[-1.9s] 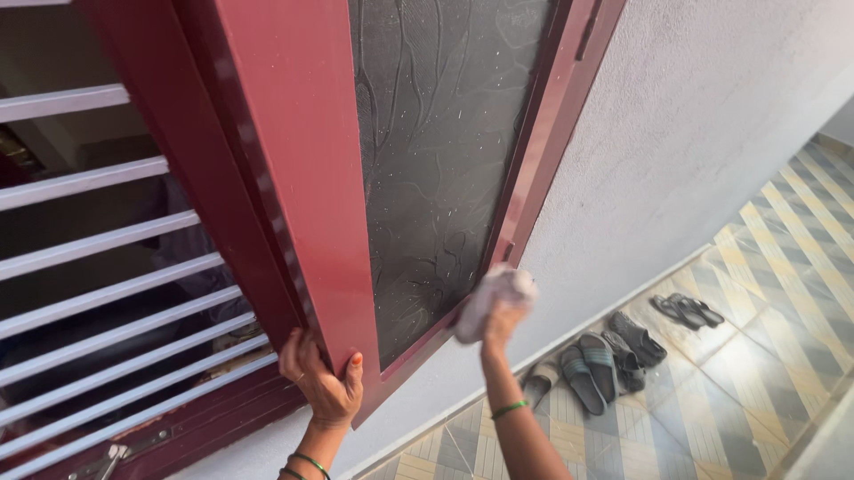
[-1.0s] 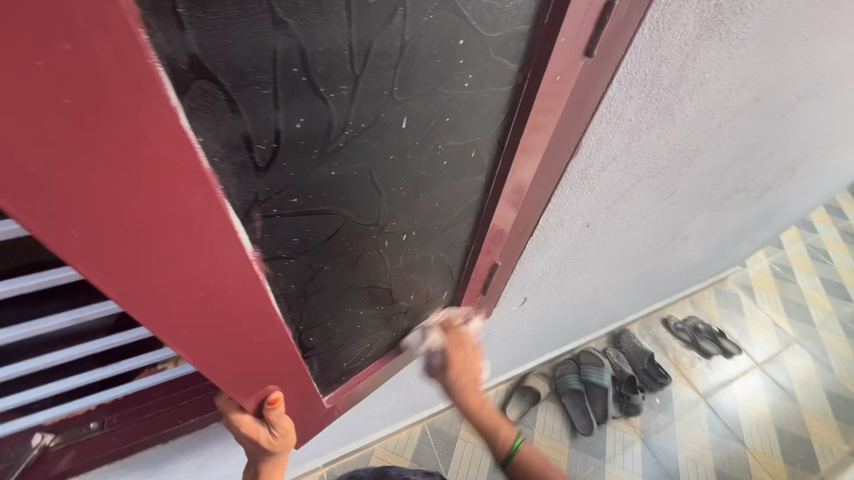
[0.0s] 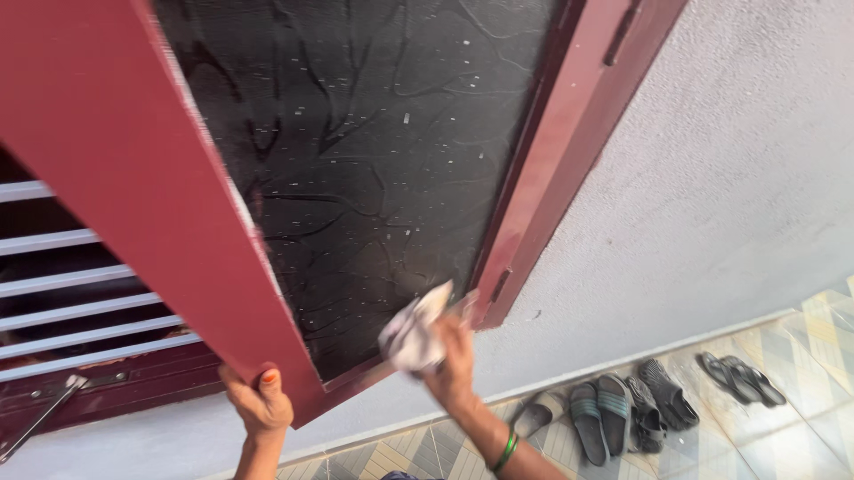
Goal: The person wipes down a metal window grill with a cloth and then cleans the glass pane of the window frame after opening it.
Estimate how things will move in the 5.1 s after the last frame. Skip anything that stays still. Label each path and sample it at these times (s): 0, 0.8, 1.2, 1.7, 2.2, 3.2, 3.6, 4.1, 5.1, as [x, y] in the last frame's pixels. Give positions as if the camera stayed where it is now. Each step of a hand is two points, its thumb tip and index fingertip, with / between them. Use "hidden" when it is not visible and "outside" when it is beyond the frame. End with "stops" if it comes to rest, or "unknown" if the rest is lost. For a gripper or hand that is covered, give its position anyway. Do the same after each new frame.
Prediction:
pale pink cloth: [415, 333] [367, 298] [359, 325] [334, 310] [466, 273] [623, 114] [508, 317] [479, 351] [462, 345]
maroon window shutter with patterned glass: [363, 167] [384, 153] [382, 150] [381, 156] [377, 155] [371, 159] [374, 163] stops
right hand: [412, 356]/[430, 324] [357, 319]/[355, 293] [355, 352]/[339, 320] [327, 345]/[322, 304] [447, 289]/[462, 273] [598, 133]/[659, 115] [503, 316]/[534, 299] [489, 342]/[513, 334] [453, 355]/[464, 325]

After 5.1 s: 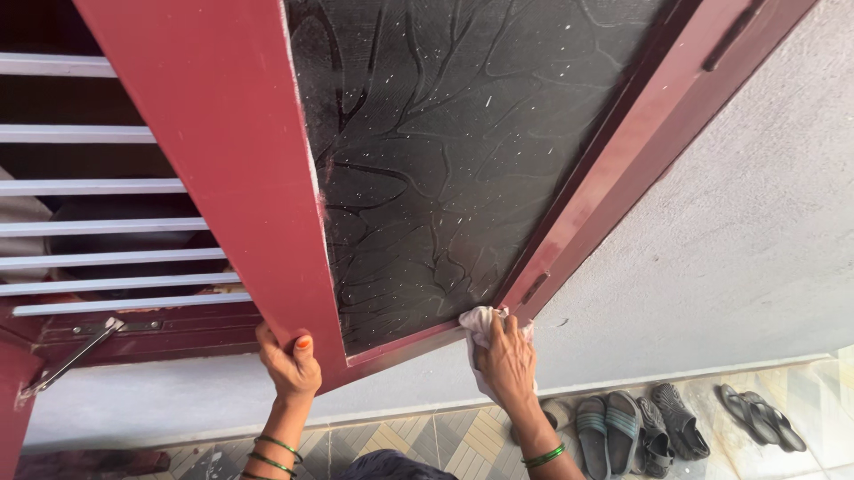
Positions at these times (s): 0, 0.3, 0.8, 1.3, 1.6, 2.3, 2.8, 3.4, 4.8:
pale pink cloth: [488, 336] [366, 375] [502, 343] [372, 388] [446, 388] [403, 361] [490, 336] [472, 396] [372, 273]
right hand: [479, 345]/[492, 316] [375, 402]/[374, 369] [496, 358]/[498, 317] [374, 420]/[366, 358] [450, 397]/[436, 347] [386, 383]/[377, 351] [489, 339]/[510, 296] [462, 380]/[450, 351] [375, 284]/[416, 215]

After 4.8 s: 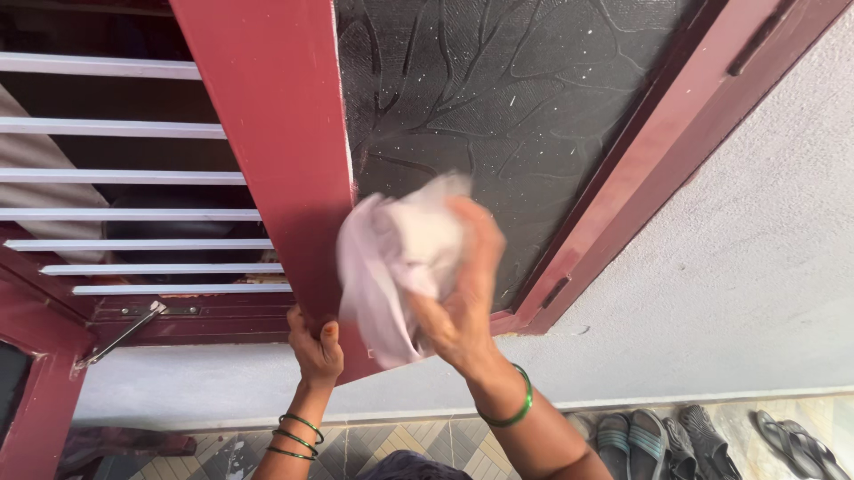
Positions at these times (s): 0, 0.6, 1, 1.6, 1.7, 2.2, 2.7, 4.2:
pale pink cloth: [400, 264] [393, 346] [429, 347] [412, 355] [400, 366] [400, 363] [437, 351] [456, 353]
right hand: [403, 275]/[443, 210] [389, 360]/[382, 335] [440, 363]/[428, 331] [412, 368]/[415, 333] [397, 377]/[393, 339] [409, 390]/[398, 341] [435, 370]/[427, 332] [461, 351]/[476, 326]

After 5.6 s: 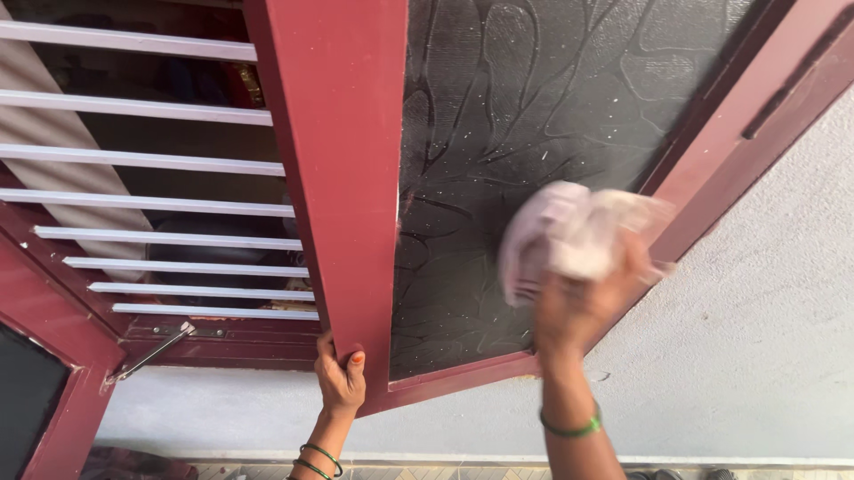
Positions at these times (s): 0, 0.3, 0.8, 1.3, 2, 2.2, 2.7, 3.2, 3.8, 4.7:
pale pink cloth: [574, 240] [432, 345] [459, 322] [440, 359] [536, 364] [502, 367] [439, 375] [457, 284] [527, 227] [505, 261]
maroon window shutter with patterned glass: [504, 187] [502, 189] [509, 187] [506, 181] [499, 171] [508, 175] [517, 184] [514, 193] [531, 193] [526, 188]
left hand: [359, 355]/[346, 330] [359, 354]/[345, 329] [362, 352]/[348, 327] [361, 352]/[348, 327] [366, 342]/[351, 318] [366, 346]/[350, 321] [366, 352]/[351, 325] [354, 355]/[344, 330] [344, 365]/[340, 338] [345, 362]/[339, 332]
right hand: [550, 242]/[592, 230] [412, 364]/[416, 341] [450, 346]/[458, 319] [436, 374]/[432, 347] [529, 373]/[541, 347] [494, 380]/[508, 353] [445, 395]/[451, 362] [437, 297]/[477, 269] [499, 231]/[531, 213] [479, 274]/[517, 263]

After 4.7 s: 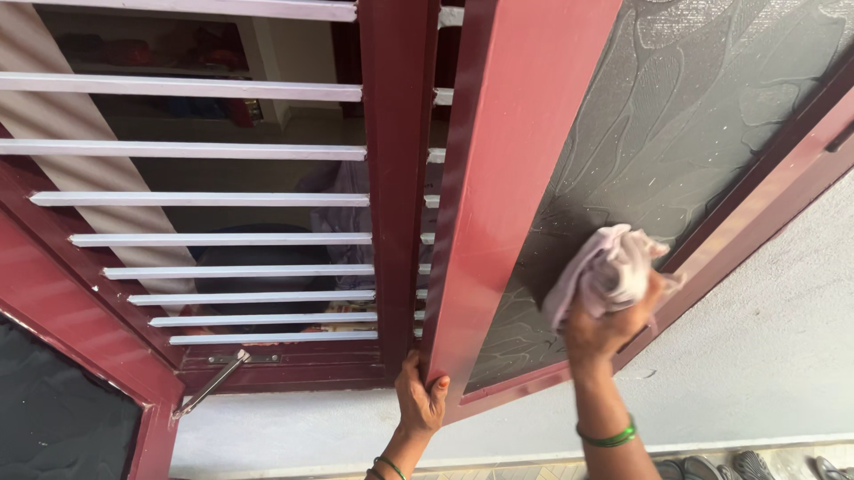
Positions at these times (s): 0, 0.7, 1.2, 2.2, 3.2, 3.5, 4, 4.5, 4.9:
pale pink cloth: [607, 273] [463, 378] [485, 353] [477, 412] [485, 412] [499, 409] [577, 385] [486, 421] [572, 393]
maroon window shutter with patterned glass: [607, 203] [612, 194] [612, 198] [601, 205] [601, 206] [606, 206] [607, 211] [591, 210] [591, 214]
left hand: [445, 381]/[427, 351] [459, 392]/[432, 356] [434, 382]/[425, 354] stops
right hand: [579, 287]/[622, 275] [453, 388]/[468, 361] [471, 352]/[489, 332] [474, 427]/[484, 394] [487, 433]/[491, 390] [506, 423]/[502, 386] [581, 387]/[590, 371] [488, 427]/[488, 406] [576, 384]/[582, 365]

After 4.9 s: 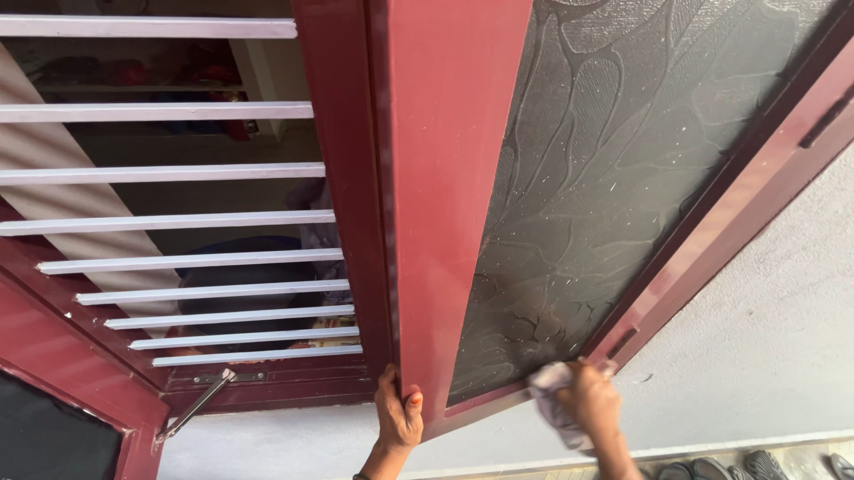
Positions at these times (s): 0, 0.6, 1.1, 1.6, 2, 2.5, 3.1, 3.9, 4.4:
pale pink cloth: [560, 396] [562, 400] [631, 278] [466, 415] [580, 256] [521, 237] [476, 417] [619, 306] [590, 224]
right hand: [564, 386]/[570, 367] [562, 403]/[572, 373] [605, 265]/[659, 250] [466, 418]/[472, 392] [596, 249]/[615, 230] [486, 286]/[551, 217] [482, 442]/[465, 413] [607, 300]/[627, 289] [582, 242]/[611, 208]

